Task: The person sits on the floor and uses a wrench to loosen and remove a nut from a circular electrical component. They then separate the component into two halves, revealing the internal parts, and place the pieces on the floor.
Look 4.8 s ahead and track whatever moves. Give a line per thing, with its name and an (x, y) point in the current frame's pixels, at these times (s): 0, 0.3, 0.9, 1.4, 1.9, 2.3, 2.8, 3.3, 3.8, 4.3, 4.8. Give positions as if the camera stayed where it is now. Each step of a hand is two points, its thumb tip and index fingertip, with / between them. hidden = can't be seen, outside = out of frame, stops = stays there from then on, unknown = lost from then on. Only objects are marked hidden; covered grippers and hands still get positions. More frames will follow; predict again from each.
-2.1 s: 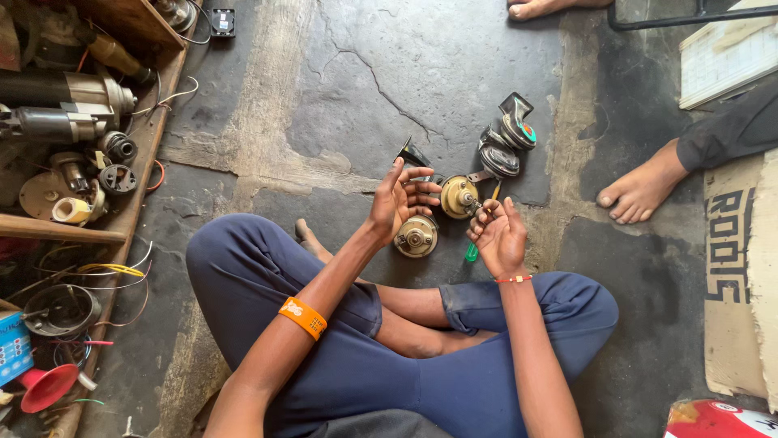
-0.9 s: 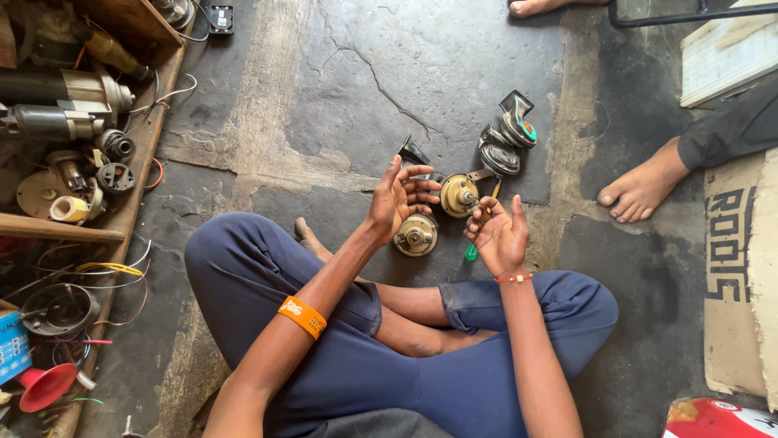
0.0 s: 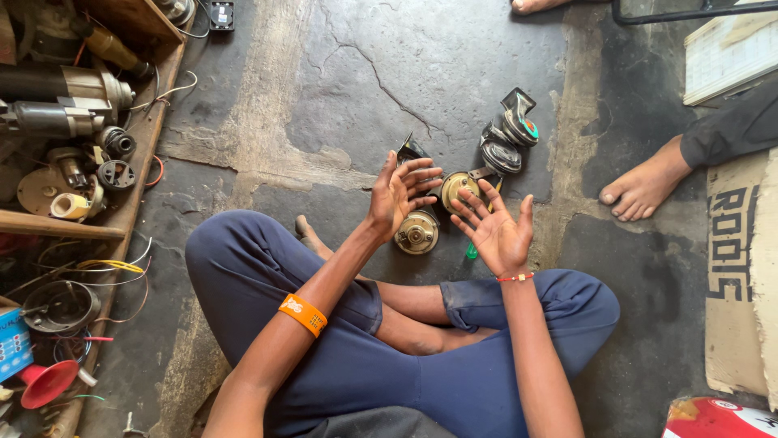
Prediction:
round brass-faced horn with black body: (416, 232) (416, 232) (416, 232) (427, 231) (420, 197) (404, 186) (396, 187) (408, 187) (403, 186) (412, 194) (420, 201)
small silver wrench: hidden hidden (376, 221) (376, 221) hidden hidden hidden hidden (450, 234) (452, 236) (447, 240)
green-handled screwdriver: (479, 231) (479, 231) (479, 231) (484, 224) (487, 228) (478, 236) (447, 211) stops
left hand: (388, 154)/(431, 163) (391, 154)/(432, 161) (432, 192)/(422, 189) (433, 249)/(412, 210) (424, 186)/(426, 182) (401, 157)/(420, 173) (387, 162)/(401, 170) (405, 169)/(409, 176) (397, 162)/(404, 166) (413, 168)/(419, 174) (427, 181)/(428, 178)
right hand: (534, 195)/(479, 182) (533, 195)/(478, 181) (537, 193)/(495, 189) (472, 226)/(498, 209) (484, 230)/(488, 221) (475, 242)/(487, 238) (397, 228)/(393, 217) (386, 240)/(383, 235) (458, 238)/(454, 236) (455, 236)/(449, 235) (451, 235)/(442, 234)

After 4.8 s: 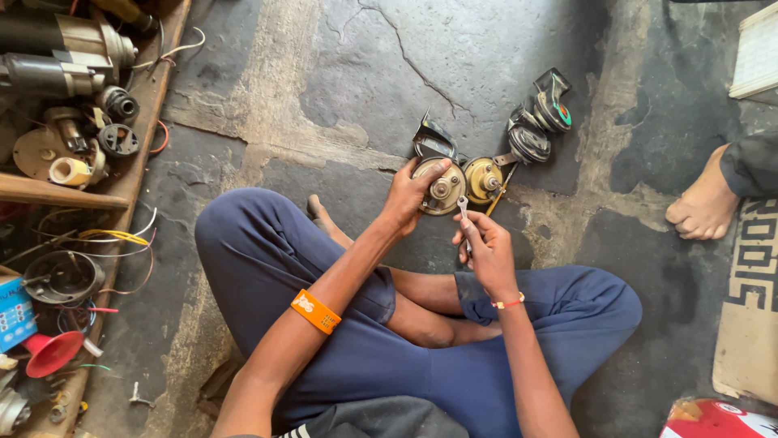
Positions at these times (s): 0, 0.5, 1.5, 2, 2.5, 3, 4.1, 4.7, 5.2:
round brass-faced horn with black body: (440, 186) (449, 176) (448, 177) (449, 177) (456, 181) (453, 186) (458, 191) (462, 195) (455, 218)
small silver wrench: (466, 230) (472, 213) (466, 213) (470, 213) (476, 213) (472, 222) (471, 234) (482, 233) (476, 251)
left hand: (445, 164)/(445, 160) (463, 160)/(444, 143) (448, 159)/(446, 151) (448, 154)/(451, 152) (461, 162)/(453, 150) (465, 170)/(454, 156) (466, 173)/(445, 159) (475, 185)/(458, 162) (476, 214)/(468, 184)
right hand: (465, 221)/(456, 219) (470, 208)/(460, 207) (468, 208)/(458, 211) (472, 209)/(462, 211) (477, 210)/(467, 213) (473, 219)/(463, 219) (475, 228)/(462, 234) (483, 226)/(470, 230) (469, 251)/(461, 256)

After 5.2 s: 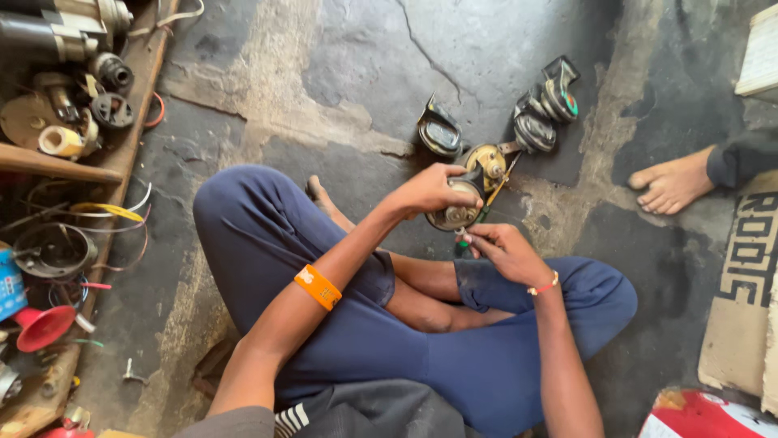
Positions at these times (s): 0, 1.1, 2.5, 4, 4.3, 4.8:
round brass-faced horn with black body: (455, 206) (466, 194) (458, 208) (464, 186) stops
small silver wrench: (477, 238) (481, 235) (479, 245) (500, 211) stops
left hand: (476, 202)/(469, 172) (478, 188)/(484, 178) (473, 209)/(477, 202) (473, 170)/(479, 177) stops
right hand: (467, 240)/(459, 244) (479, 224)/(467, 231) (480, 236)/(474, 244) (482, 206)/(488, 203) stops

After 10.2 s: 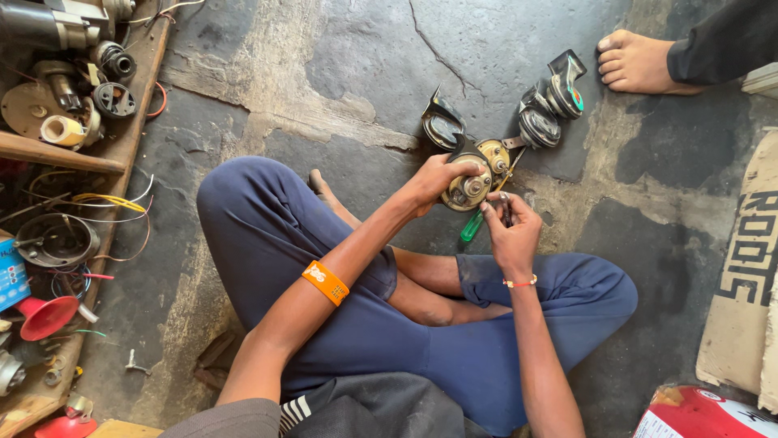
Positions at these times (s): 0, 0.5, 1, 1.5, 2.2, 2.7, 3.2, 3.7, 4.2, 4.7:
tiny dark metal nut: (485, 201) (484, 200) (485, 200) (486, 200) (486, 200) (485, 199) (484, 200) (485, 201) (459, 217) (437, 230)
left hand: (479, 169)/(481, 168) (476, 168)/(478, 171) (478, 168)/(480, 169) (476, 168)/(479, 169) (476, 167)/(481, 171) (477, 167)/(482, 171) (475, 166)/(482, 169) (471, 164)/(474, 170) (467, 156)/(474, 164) (471, 170)/(472, 172)
right hand: (482, 205)/(489, 198) (481, 204)/(488, 199) (482, 204)/(489, 196) (482, 206)/(491, 195) (482, 205)/(487, 196) (482, 204)/(488, 197) (479, 205)/(486, 198) (488, 200)/(490, 196) (491, 191)/(483, 186) (476, 197)/(472, 192)

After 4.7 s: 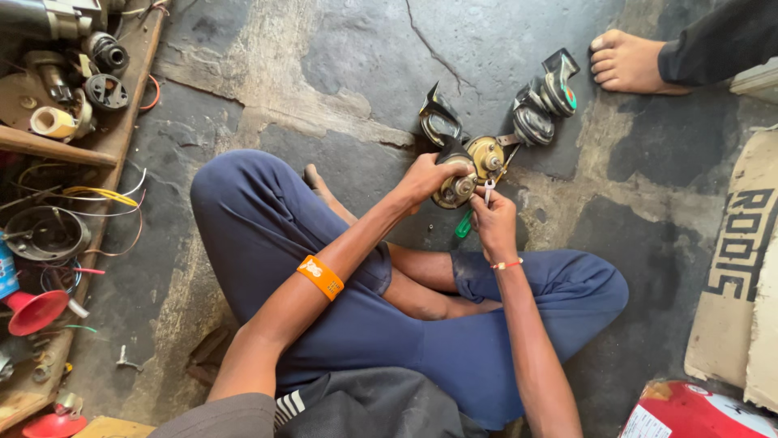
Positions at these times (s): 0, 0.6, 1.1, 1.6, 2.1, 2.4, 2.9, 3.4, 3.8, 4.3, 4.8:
round brass-faced horn with black body: (453, 181) (459, 174) (459, 179) (464, 173) (461, 163) (466, 168) (466, 175) (456, 201) (461, 174) (466, 178) (455, 203)
small silver wrench: (487, 198) (497, 200) (502, 204) (502, 203) (498, 209) (498, 213) (497, 206) (486, 233) (502, 216) (499, 211) (487, 233)
left hand: (466, 168)/(467, 170) (463, 151)/(470, 161) (470, 161)/(470, 163) (472, 159)/(477, 157) (469, 152)/(469, 146) (477, 159)/(479, 153) (483, 171)/(481, 161) (472, 200)/(475, 196) (474, 164)/(476, 164) (481, 170)/(480, 165) (475, 200)/(472, 196)
right hand: (471, 195)/(466, 190) (481, 195)/(476, 188) (482, 196)/(480, 189) (487, 195)/(486, 195) (500, 202)/(484, 198) (500, 203)/(489, 196) (493, 201)/(494, 197) (479, 234)/(478, 230) (497, 214)/(497, 213) (493, 205)/(495, 204) (481, 230)/(478, 227)

